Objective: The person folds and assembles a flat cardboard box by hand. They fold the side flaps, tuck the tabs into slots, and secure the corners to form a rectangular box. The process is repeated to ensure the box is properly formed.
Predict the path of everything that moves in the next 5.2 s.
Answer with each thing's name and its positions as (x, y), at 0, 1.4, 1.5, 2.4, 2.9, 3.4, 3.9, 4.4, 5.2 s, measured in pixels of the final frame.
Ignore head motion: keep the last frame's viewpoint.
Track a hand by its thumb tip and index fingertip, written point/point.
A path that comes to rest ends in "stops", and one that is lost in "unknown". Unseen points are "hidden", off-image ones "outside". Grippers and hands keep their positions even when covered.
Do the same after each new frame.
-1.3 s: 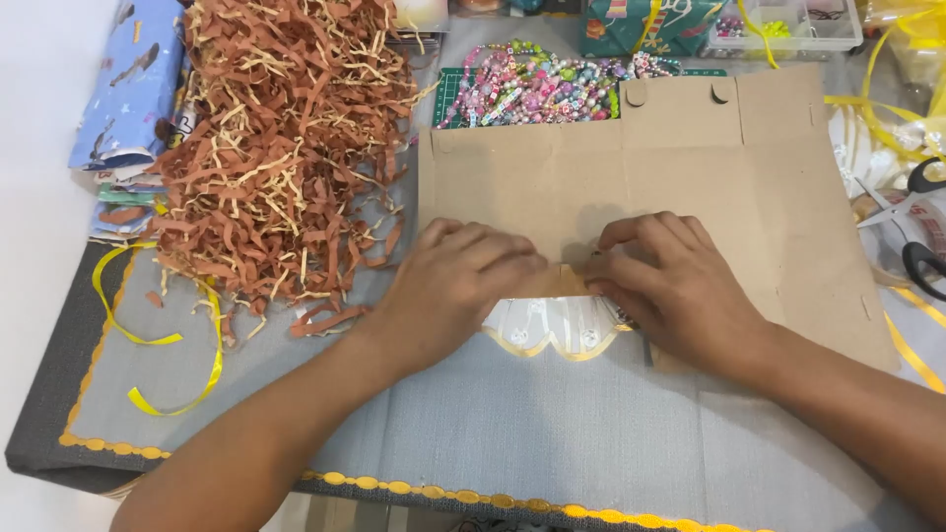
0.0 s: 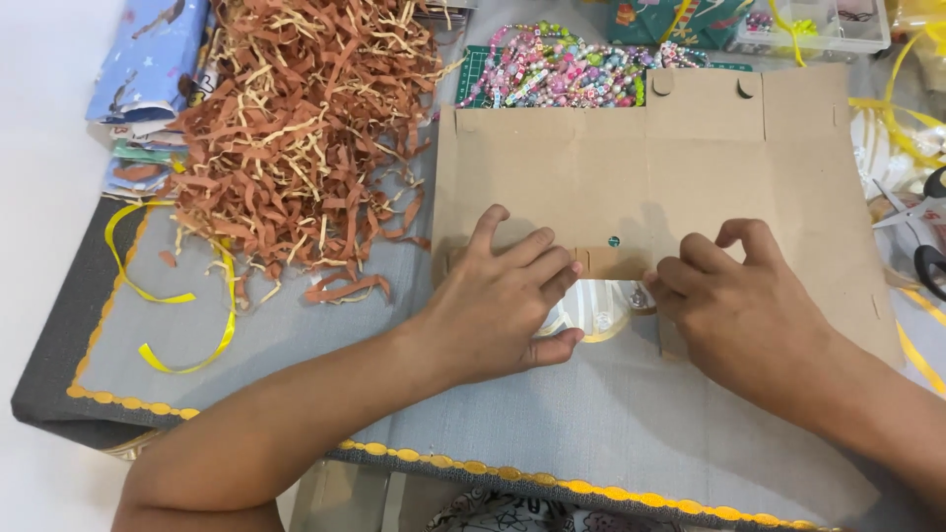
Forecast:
brown cardboard box blank: (647, 199) (653, 200) (654, 203) (640, 200) (643, 202) (641, 202) (642, 204) (665, 243) (665, 247)
left hand: (580, 336)/(572, 265) (485, 289)/(506, 265) (479, 292)/(508, 265) (428, 264)/(437, 268) (420, 266)/(443, 270) (424, 268)/(444, 267) (418, 288)/(429, 210) (477, 202)/(451, 150) (459, 195)/(481, 182)
right hand: (693, 296)/(663, 284) (586, 308)/(513, 275) (585, 291)/(517, 275) (564, 305)/(510, 274) (565, 297)/(511, 278) (515, 293)/(450, 267) (521, 299)/(450, 275) (539, 341)/(475, 312) (571, 187)/(555, 181)

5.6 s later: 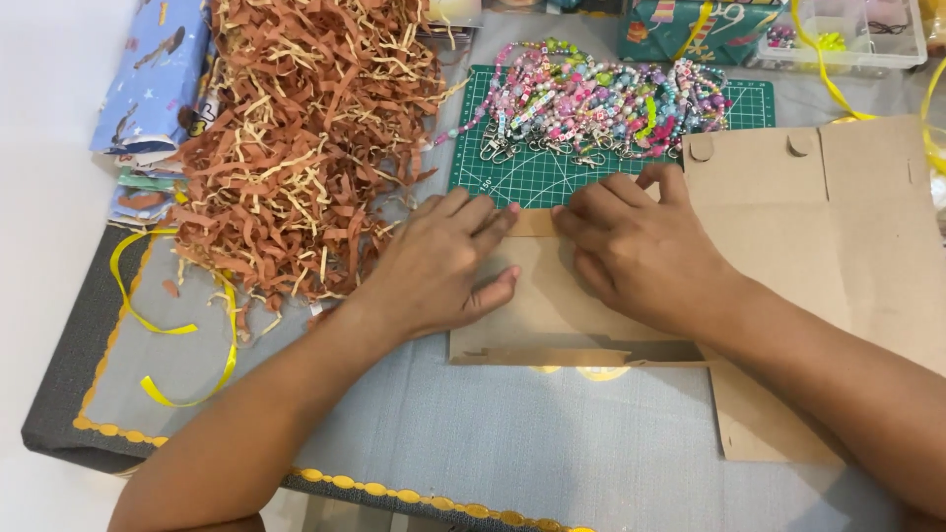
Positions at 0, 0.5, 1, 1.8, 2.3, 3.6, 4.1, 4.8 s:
left hand: (518, 272)/(516, 207) (524, 288)/(500, 211) (506, 281)/(496, 214) (512, 252)/(502, 222) (600, 224)/(603, 191) (604, 252)/(604, 240) (469, 173)/(478, 185) (450, 201)/(461, 207)
right hand: (581, 243)/(563, 219) (568, 227)/(549, 213) (636, 222)/(620, 224) (651, 228)/(646, 215) (670, 227)/(678, 242) (688, 218)/(672, 215) (620, 229)/(593, 221) (645, 231)/(624, 233)

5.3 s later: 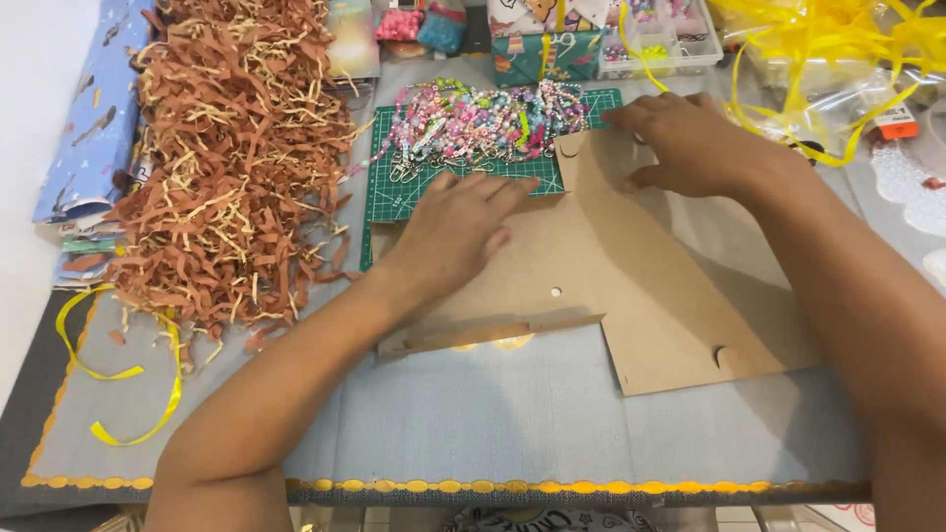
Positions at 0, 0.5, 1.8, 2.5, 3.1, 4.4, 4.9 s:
brown cardboard box blank: (579, 248) (525, 265) (527, 280) (525, 273) (520, 273) (488, 259) (496, 242)
left hand: (507, 238)/(534, 182) (439, 233)/(450, 224) (535, 252)/(541, 208) (529, 252)/(539, 206) (482, 206)/(493, 148) (440, 328)/(418, 270) (414, 345)/(436, 313)
right hand: (630, 188)/(608, 121) (585, 225)/(581, 207) (626, 192)/(628, 194) (658, 196)/(659, 185) (624, 178)/(640, 171) (492, 266)/(477, 267) (596, 316)/(589, 277)

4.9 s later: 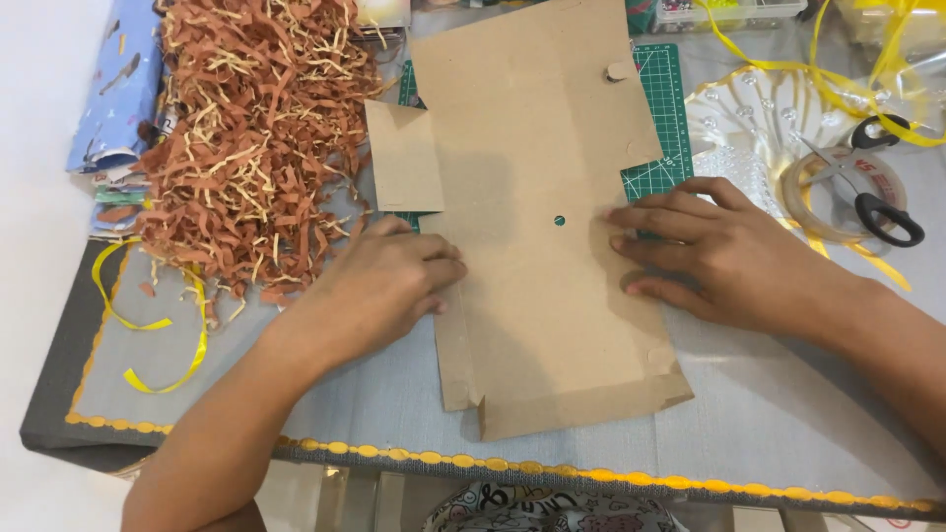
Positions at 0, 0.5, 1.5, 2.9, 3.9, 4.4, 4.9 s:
left hand: (433, 308)/(457, 276) (454, 489)/(472, 410) (475, 393)/(428, 398) (445, 377)/(446, 373) (475, 344)/(478, 345) (530, 412)/(486, 380) (512, 416)/(486, 378)
right hand: (629, 289)/(625, 246) (646, 482)/(591, 340) (624, 386)/(657, 370) (617, 373)/(595, 359) (612, 383)/(574, 381) (543, 405)/(589, 373) (630, 377)/(656, 346)

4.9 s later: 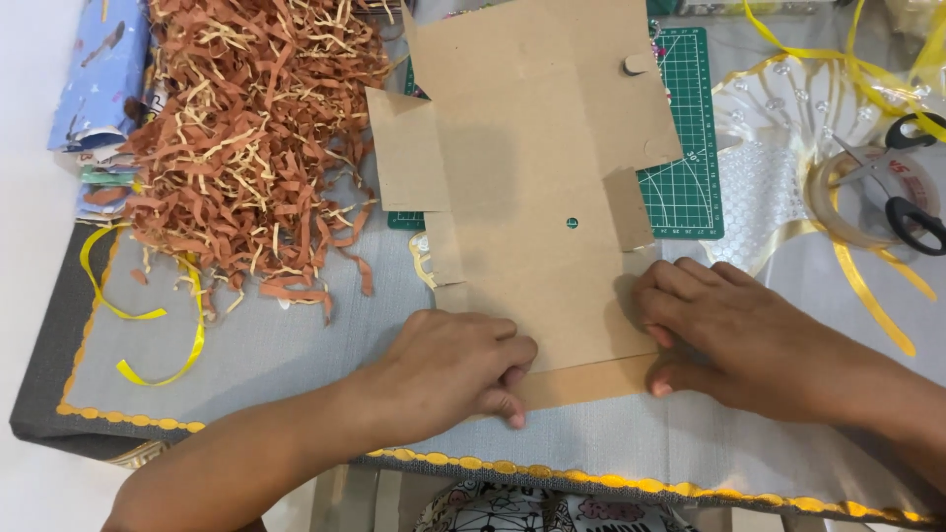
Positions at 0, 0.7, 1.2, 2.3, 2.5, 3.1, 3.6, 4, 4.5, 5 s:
brown cardboard box blank: (529, 207) (530, 206) (566, 218) (577, 272) (581, 275) (584, 279) (580, 282) (580, 278) (603, 287) (608, 220)
left hand: (525, 423)/(498, 383) (459, 99)/(363, 24) (427, 91)/(408, 31) (413, 159)/(455, 168) (434, 109)/(446, 128) (580, 271)/(572, 193) (579, 278)/(563, 192) (541, 219)/(519, 176) (422, 190)/(450, 112) (450, 281)/(439, 259)
right hand: (646, 384)/(674, 354) (682, 189)/(697, 168) (710, 166)/(713, 140) (728, 134)/(685, 131) (752, 142)/(684, 138) (639, 185)/(604, 137) (588, 276)/(614, 162) (661, 221)/(688, 157) (704, 231)/(717, 214) (576, 345)/(578, 276)

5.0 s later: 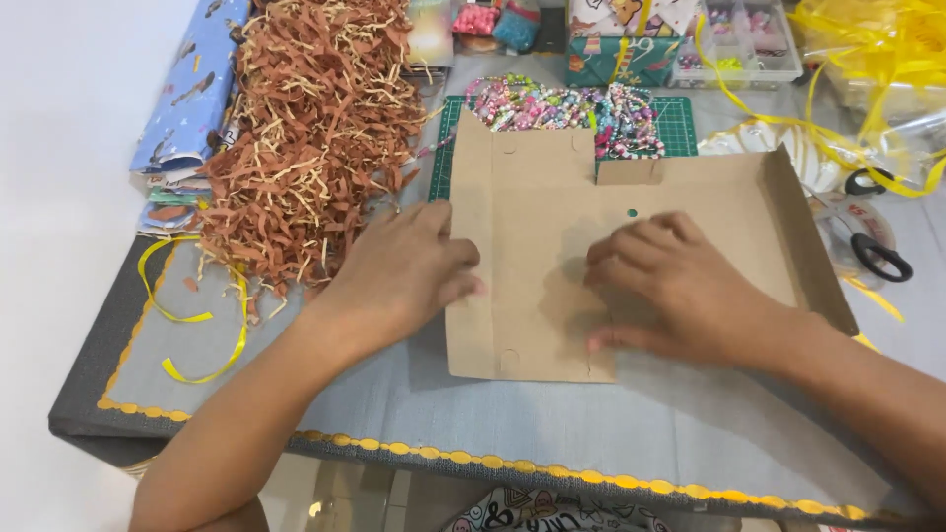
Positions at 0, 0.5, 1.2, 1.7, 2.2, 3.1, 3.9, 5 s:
brown cardboard box blank: (613, 244) (613, 225) (605, 230) (603, 237) (600, 236) (600, 237) (570, 215) (567, 218)
left hand: (477, 288)/(468, 270) (449, 324)/(448, 315) (516, 302)/(517, 286) (525, 305)/(532, 277) (537, 297)/(533, 282) (611, 348)/(621, 300) (634, 353)/(656, 306) (661, 321)/(668, 268)
right hand: (589, 347)/(590, 287) (593, 303)/(583, 287) (601, 295)/(565, 283) (596, 332)/(580, 317) (634, 324)/(633, 292) (656, 323)/(681, 269) (689, 281)/(688, 273) (788, 315)/(757, 279)

